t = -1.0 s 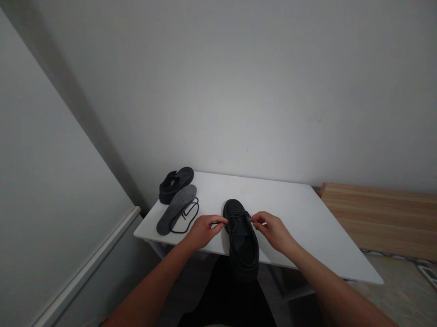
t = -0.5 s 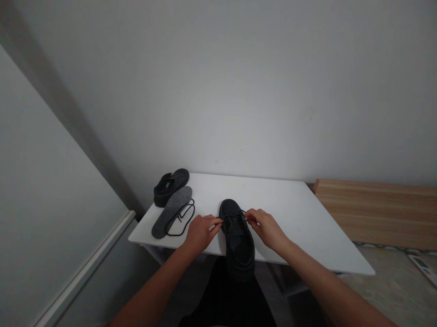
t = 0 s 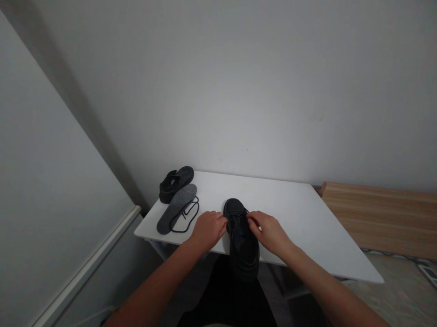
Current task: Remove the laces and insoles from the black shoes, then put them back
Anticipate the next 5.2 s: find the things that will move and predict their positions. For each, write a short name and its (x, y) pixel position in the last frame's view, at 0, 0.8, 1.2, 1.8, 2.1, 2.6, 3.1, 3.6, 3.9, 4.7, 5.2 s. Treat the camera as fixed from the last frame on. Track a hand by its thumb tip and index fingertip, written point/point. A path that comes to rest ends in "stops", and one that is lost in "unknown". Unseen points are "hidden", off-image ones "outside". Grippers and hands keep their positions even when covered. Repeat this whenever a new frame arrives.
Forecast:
black shoe: (242, 238) (240, 239) (240, 240) (241, 241) (241, 230) (243, 228) (244, 227) (246, 226) (246, 246) (245, 245) (256, 244)
black shoelace: (237, 215) (234, 216) (233, 216) (246, 197) (247, 199) (251, 201) (253, 202) (251, 196) (251, 194) (258, 197) (259, 208)
left hand: (226, 225)/(226, 225) (230, 230)/(233, 219) (231, 231)/(232, 219) (232, 234)/(233, 210) (249, 240)/(245, 234) unknown
right hand: (250, 221)/(245, 219) (247, 220)/(241, 219) (236, 219)/(234, 224) (251, 183)/(253, 184) (254, 184)/(256, 186) (258, 186)/(260, 188) (259, 185)/(261, 188) (251, 182)/(253, 184) (251, 178)/(255, 181) (271, 185)/(273, 186) (283, 197)/(282, 200)

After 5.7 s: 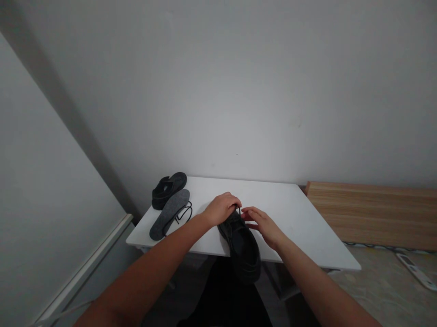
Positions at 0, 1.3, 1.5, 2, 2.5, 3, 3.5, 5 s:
black shoe: (241, 243) (227, 242) stops
black shoelace: (239, 213) (237, 223) (230, 220) stops
left hand: (234, 208)/(243, 211) (213, 218)/(209, 219) (201, 208)/(196, 199) (222, 217)/(224, 219) (215, 218)/(219, 219) (231, 217)/(230, 220) (230, 222)/(229, 223) (221, 225)/(219, 225)
right hand: (247, 211)/(241, 213) (254, 223)/(258, 229) (252, 224)/(249, 220) (242, 220)/(243, 223) (245, 234)/(249, 238) (237, 216)/(233, 221) (232, 219)/(230, 220) (241, 220)/(242, 223)

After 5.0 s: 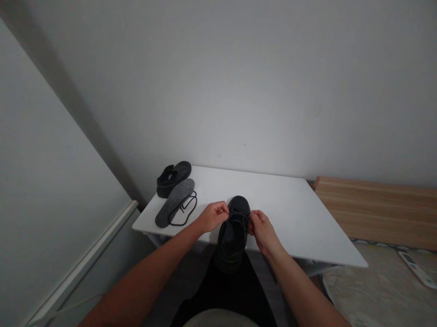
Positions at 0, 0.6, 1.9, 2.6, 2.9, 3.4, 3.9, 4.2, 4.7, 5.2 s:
black shoe: (233, 234) (233, 234) (234, 233) (246, 225) (291, 203) (300, 203) stops
black shoelace: (238, 214) (239, 215) (238, 213) (250, 206) (296, 189) (305, 189) stops
black shoe: (173, 177) (173, 177) (173, 177) (173, 177) (173, 177) (173, 177) (173, 177) (173, 177) (173, 177) (222, 201)
gray insole: (175, 202) (175, 202) (175, 202) (175, 202) (176, 198) (182, 198) (209, 208) (226, 204) (245, 243) (267, 249)
left hand: (228, 217)/(226, 216) (231, 213)/(229, 214) (227, 211)/(229, 213) (181, 213)/(177, 205) (172, 210)/(159, 204) (177, 210)/(171, 203) (190, 218)/(198, 210) (171, 213)/(180, 206) (169, 187)/(169, 181) (235, 225)/(231, 217)
right hand: (249, 213)/(250, 216) (248, 215)/(248, 213) (250, 213)/(249, 216) (250, 252)/(249, 251) (296, 222)/(297, 222) (309, 218)/(309, 212) (214, 206)/(210, 212) (234, 197)/(233, 199) (252, 227)/(247, 226) (270, 239)/(263, 235)

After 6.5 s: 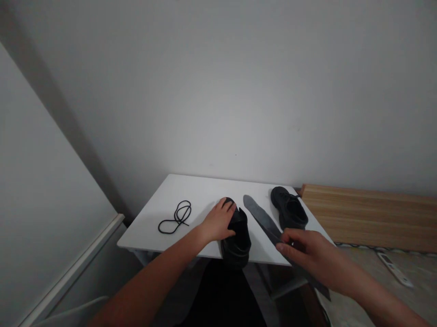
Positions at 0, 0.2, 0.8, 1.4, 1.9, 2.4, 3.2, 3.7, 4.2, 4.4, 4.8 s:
gray insole: (280, 239) (284, 257) (250, 242) (242, 250) hidden hidden hidden hidden hidden hidden hidden
black shoelace: (178, 217) (178, 217) (178, 217) (178, 217) (178, 217) (178, 217) (178, 217) (181, 213) (186, 236) (190, 220) (216, 214)
left hand: (236, 230)/(237, 207) (231, 220)/(235, 218) (232, 218)/(238, 216) (226, 219)/(232, 219) (226, 219)/(232, 218) (226, 219)/(233, 215) (231, 226)/(233, 225) (181, 223)/(184, 213) (192, 210)/(196, 219) (186, 207)/(192, 213) (179, 203)/(184, 206)
right hand: (276, 245)/(286, 257) (275, 256)/(288, 272) (242, 233)/(243, 241) (223, 235)/(225, 230) unknown

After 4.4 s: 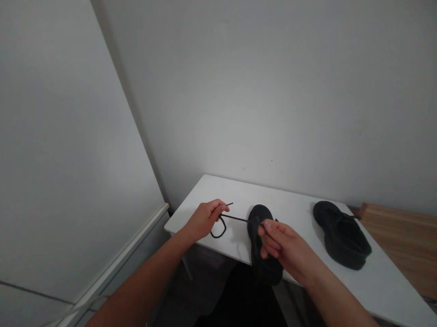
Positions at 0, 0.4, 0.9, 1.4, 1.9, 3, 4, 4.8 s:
black shoelace: (229, 219) (252, 218) (255, 210) (240, 209) (238, 209) (234, 210) (253, 209) (309, 191)
left hand: (225, 206)/(228, 212) (217, 202)/(221, 205) (217, 179)/(222, 180) (245, 217)/(239, 212) (251, 215)/(247, 215) (254, 218)/(256, 216) (251, 200)/(250, 195) (272, 230)/(271, 209)
right hand: (264, 221)/(259, 235) (339, 233)/(340, 248) (306, 207)/(309, 209) (278, 219)/(284, 221) (276, 218)/(283, 222) (268, 219)/(272, 218) (269, 211)/(265, 213) (352, 159)/(356, 162)

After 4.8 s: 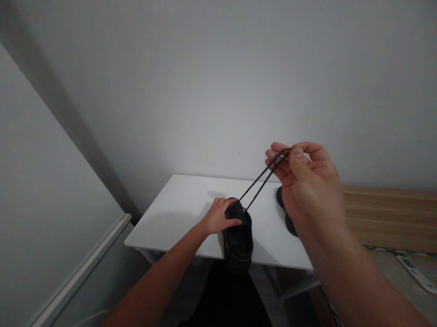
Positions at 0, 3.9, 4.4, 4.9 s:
black shoe: (238, 235) hidden (234, 214) (234, 214)
black shoelace: (261, 182) (221, 157) (241, 158) (242, 189)
right hand: (292, 146)/(295, 149) (215, 129)/(218, 130) (247, 121)/(249, 123) (311, 138)/(313, 137)

